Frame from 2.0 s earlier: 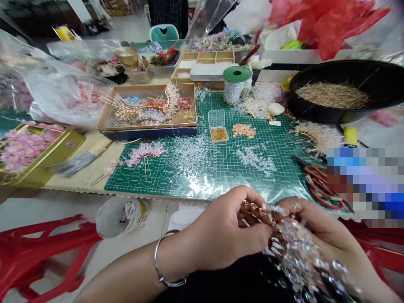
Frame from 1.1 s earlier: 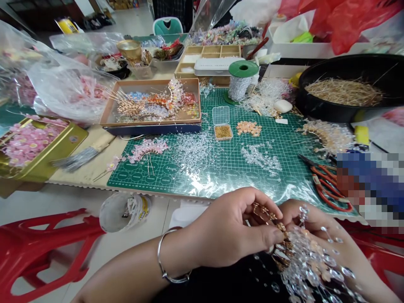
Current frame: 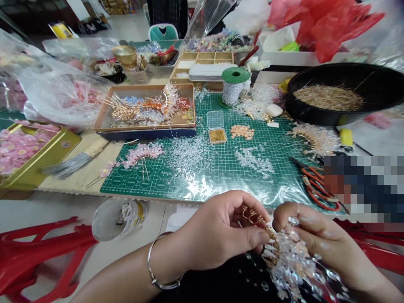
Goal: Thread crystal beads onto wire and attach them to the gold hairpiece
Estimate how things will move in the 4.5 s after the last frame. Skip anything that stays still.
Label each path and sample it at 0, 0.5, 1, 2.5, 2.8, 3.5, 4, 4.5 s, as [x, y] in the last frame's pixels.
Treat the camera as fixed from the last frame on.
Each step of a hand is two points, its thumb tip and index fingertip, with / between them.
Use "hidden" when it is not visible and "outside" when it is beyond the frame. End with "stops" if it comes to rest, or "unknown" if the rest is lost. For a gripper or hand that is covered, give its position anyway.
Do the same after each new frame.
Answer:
gold hairpiece with crystal beads: [281, 248] [261, 173] [364, 61] [388, 53] [375, 60] [341, 87] [275, 197] [248, 197]
red-handled scissors: [314, 180] [334, 173] [395, 155] [398, 83] [399, 77] [371, 135] [348, 185] [348, 185]
left hand: [288, 253]/[267, 227] [264, 164]/[242, 159] [343, 76]/[340, 89] [386, 55]/[359, 66] [379, 46]/[366, 60] [317, 98]/[312, 95] [272, 213]/[258, 198] [244, 219]/[235, 223]
right hand: [281, 229]/[280, 237] [338, 183]/[332, 181] [390, 165]/[372, 143] [380, 90]/[390, 82] [377, 79]/[383, 75] unknown

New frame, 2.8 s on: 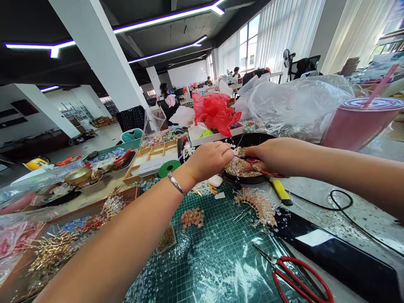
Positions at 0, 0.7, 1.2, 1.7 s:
gold hairpiece with crystal beads: [232, 162] [158, 269] outside outside
red-handled scissors: [258, 163] [264, 233] outside outside
left hand: [227, 156]/[229, 160] [145, 287]/[142, 281] unknown

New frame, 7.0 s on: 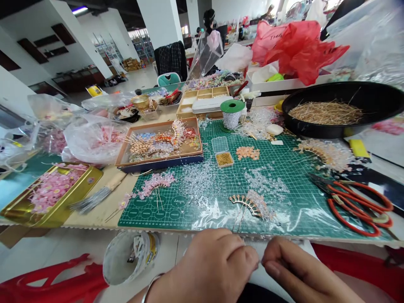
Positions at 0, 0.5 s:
thin wire: [261, 262] [267, 196]
left hand: [255, 265]/[249, 273] [225, 189]/[228, 196]

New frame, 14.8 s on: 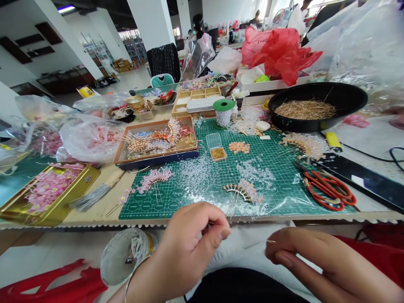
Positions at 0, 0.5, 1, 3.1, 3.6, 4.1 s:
thin wire: [269, 242] [281, 223] [290, 209] hidden hidden [276, 240]
left hand: [227, 226]/[225, 236] [250, 246]/[244, 255] [250, 166]/[250, 173] [270, 230]/[257, 222] [278, 238]/[262, 224] [280, 234]/[263, 220]

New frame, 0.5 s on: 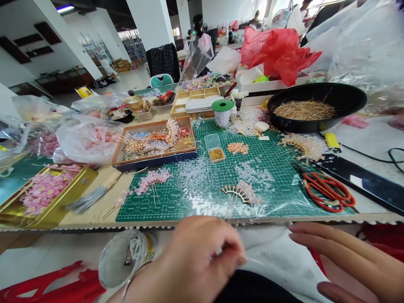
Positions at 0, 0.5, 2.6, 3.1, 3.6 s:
thin wire: [279, 227] [288, 212] hidden hidden [274, 245]
left hand: [247, 252]/[241, 262] [248, 168]/[248, 175] [267, 236]/[254, 227] [275, 245]/[259, 228] [277, 240]/[260, 224]

